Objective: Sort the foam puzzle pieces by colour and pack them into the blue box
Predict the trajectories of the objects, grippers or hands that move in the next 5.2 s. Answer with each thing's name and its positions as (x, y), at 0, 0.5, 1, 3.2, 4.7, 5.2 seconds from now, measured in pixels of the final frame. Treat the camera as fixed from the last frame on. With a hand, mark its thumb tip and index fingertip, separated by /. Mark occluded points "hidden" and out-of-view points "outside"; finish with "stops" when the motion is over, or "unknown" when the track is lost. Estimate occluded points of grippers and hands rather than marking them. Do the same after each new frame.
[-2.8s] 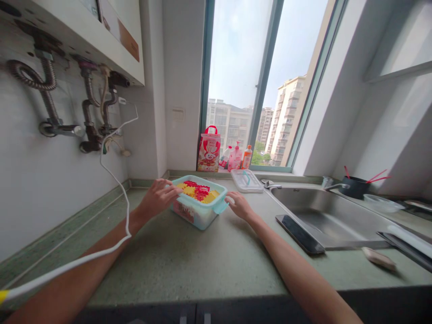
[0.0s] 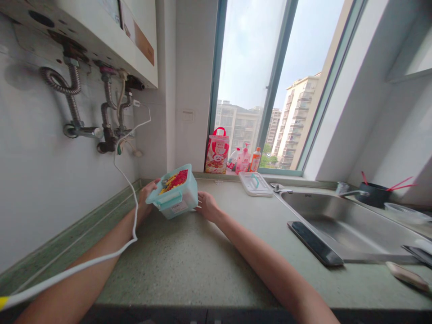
light blue plastic box: (175, 193) (182, 192) (181, 194) (160, 194) (186, 193) (211, 192)
heap of multicoloured puzzle pieces: (174, 182) (181, 179) (179, 182) hidden (150, 224) (159, 218)
right hand: (198, 193)/(193, 194) (208, 187)/(182, 193) (206, 188)/(182, 193) (172, 177)/(178, 189) (197, 175)/(202, 185) unknown

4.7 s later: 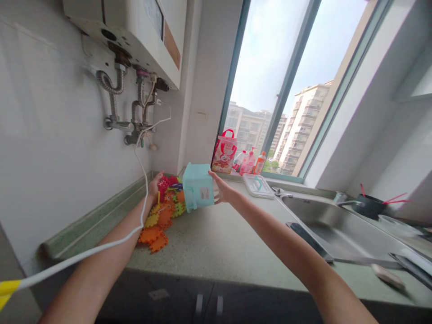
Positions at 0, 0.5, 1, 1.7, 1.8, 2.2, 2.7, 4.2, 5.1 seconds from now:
light blue plastic box: (198, 186) (220, 188) (240, 190) (272, 194) (272, 195) (271, 196) stops
heap of multicoloured puzzle pieces: (162, 212) (170, 207) (177, 203) (178, 204) (177, 204) (174, 200) (165, 200) (177, 198) (177, 198)
teal puzzle piece: hidden hidden (220, 205) (220, 205) (220, 205) (220, 205) (220, 205) (216, 216) (224, 209)

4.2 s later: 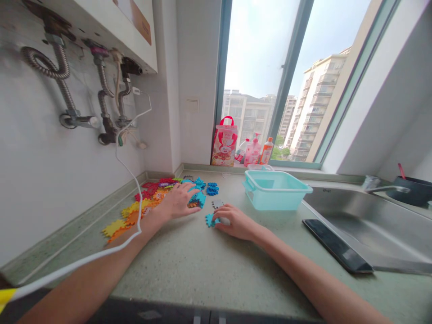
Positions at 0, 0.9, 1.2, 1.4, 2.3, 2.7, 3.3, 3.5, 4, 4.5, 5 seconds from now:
teal puzzle piece: (211, 220) (222, 210) (225, 207) (225, 207) (225, 207) (225, 207) (223, 206) (228, 210) (234, 203) (228, 206) (224, 207)
stack of teal puzzle pieces: (198, 199) (194, 192) (192, 187) (206, 196) (219, 222) stops
teal puzzle piece: hidden hidden hidden hidden hidden hidden hidden (183, 194) (201, 189) (214, 205) (217, 205)
left hand: (201, 210)/(201, 194) (190, 193)/(189, 189) (189, 187)/(190, 182) (208, 197)/(203, 201) (205, 214)/(206, 211) (217, 226)/(217, 228) (196, 198)/(197, 192) (182, 197)/(183, 187) (197, 192)/(196, 190) (211, 205)/(209, 205) (216, 208)/(213, 205)
right hand: (216, 227)/(211, 224) (225, 217)/(221, 210) (228, 212)/(225, 199) (224, 212)/(220, 192) (224, 213)/(220, 208) (223, 214)/(224, 220) (228, 208)/(224, 205) (228, 212)/(228, 209) (234, 201)/(230, 200) (230, 202)/(227, 199) (224, 203)/(222, 203)

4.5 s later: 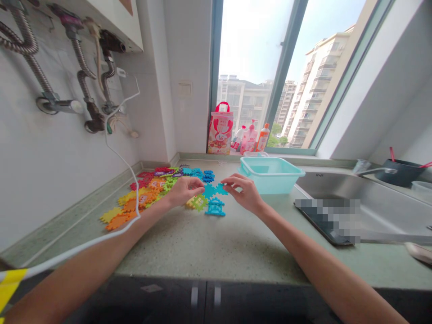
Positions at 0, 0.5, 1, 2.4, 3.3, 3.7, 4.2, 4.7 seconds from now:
teal puzzle piece: (221, 189) (217, 190) (215, 199) (213, 199) (212, 199) hidden hidden hidden
teal puzzle piece: (209, 190) (212, 189) (212, 199) hidden hidden hidden hidden hidden
teal puzzle piece: hidden hidden hidden hidden hidden (178, 193) (176, 191) (189, 177)
left hand: (205, 190)/(204, 190) (210, 192)/(208, 189) (204, 201)/(211, 197) (208, 201)/(209, 201) (206, 204)/(207, 206) (180, 200)/(181, 191) (173, 199)/(175, 187) (188, 184)/(189, 174)
right hand: (224, 186)/(221, 184) (218, 187)/(217, 188) (215, 197)/(213, 197) (214, 198)/(216, 196) (217, 200)/(214, 198) (216, 200)/(214, 193) (217, 195)/(212, 196) (217, 194)/(212, 191)

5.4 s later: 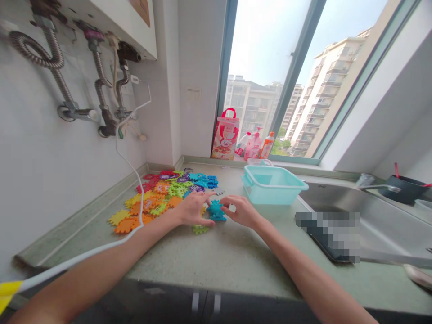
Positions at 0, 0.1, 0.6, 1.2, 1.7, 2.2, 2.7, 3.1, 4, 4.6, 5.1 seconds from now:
purple puzzle piece: hidden hidden hidden (187, 170) (190, 174) (209, 161) (240, 185) (238, 190) (232, 205) stops
teal puzzle piece: hidden hidden hidden hidden hidden (210, 171) (232, 197) (221, 200) hidden hidden hidden
left hand: (214, 224)/(217, 193) (214, 222)/(218, 196) (210, 206)/(212, 194) (193, 194)/(192, 196) (192, 191)/(189, 193) (189, 192)/(187, 193) (207, 192)/(207, 190) (216, 196)/(215, 197) (210, 205)/(207, 205) (205, 212)/(217, 204) (211, 216)/(217, 199)
right hand: (222, 207)/(220, 206) (222, 209)/(220, 208) (228, 196)/(225, 192) (192, 178)/(192, 171) (196, 180)/(193, 171) (209, 167)/(209, 158) (238, 192)/(240, 186) (238, 191)/(233, 192) (240, 202)/(230, 192) (210, 185)/(207, 184) (227, 193)/(219, 190)

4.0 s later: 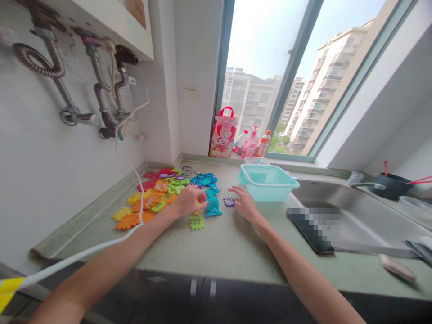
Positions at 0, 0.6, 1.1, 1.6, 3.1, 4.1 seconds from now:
purple puzzle piece: (229, 202) (229, 202) (229, 202) (225, 202) hidden (226, 191)
left hand: (207, 203)/(204, 203) (202, 210)/(213, 202) (208, 213)/(213, 197) (209, 217)/(214, 193) (209, 215)/(210, 206) (202, 214)/(206, 205)
right hand: (236, 199)/(226, 190) (207, 183)/(205, 182) (223, 192)/(216, 189) (215, 204)/(211, 195) (212, 217)/(211, 202) (224, 210)/(223, 215)

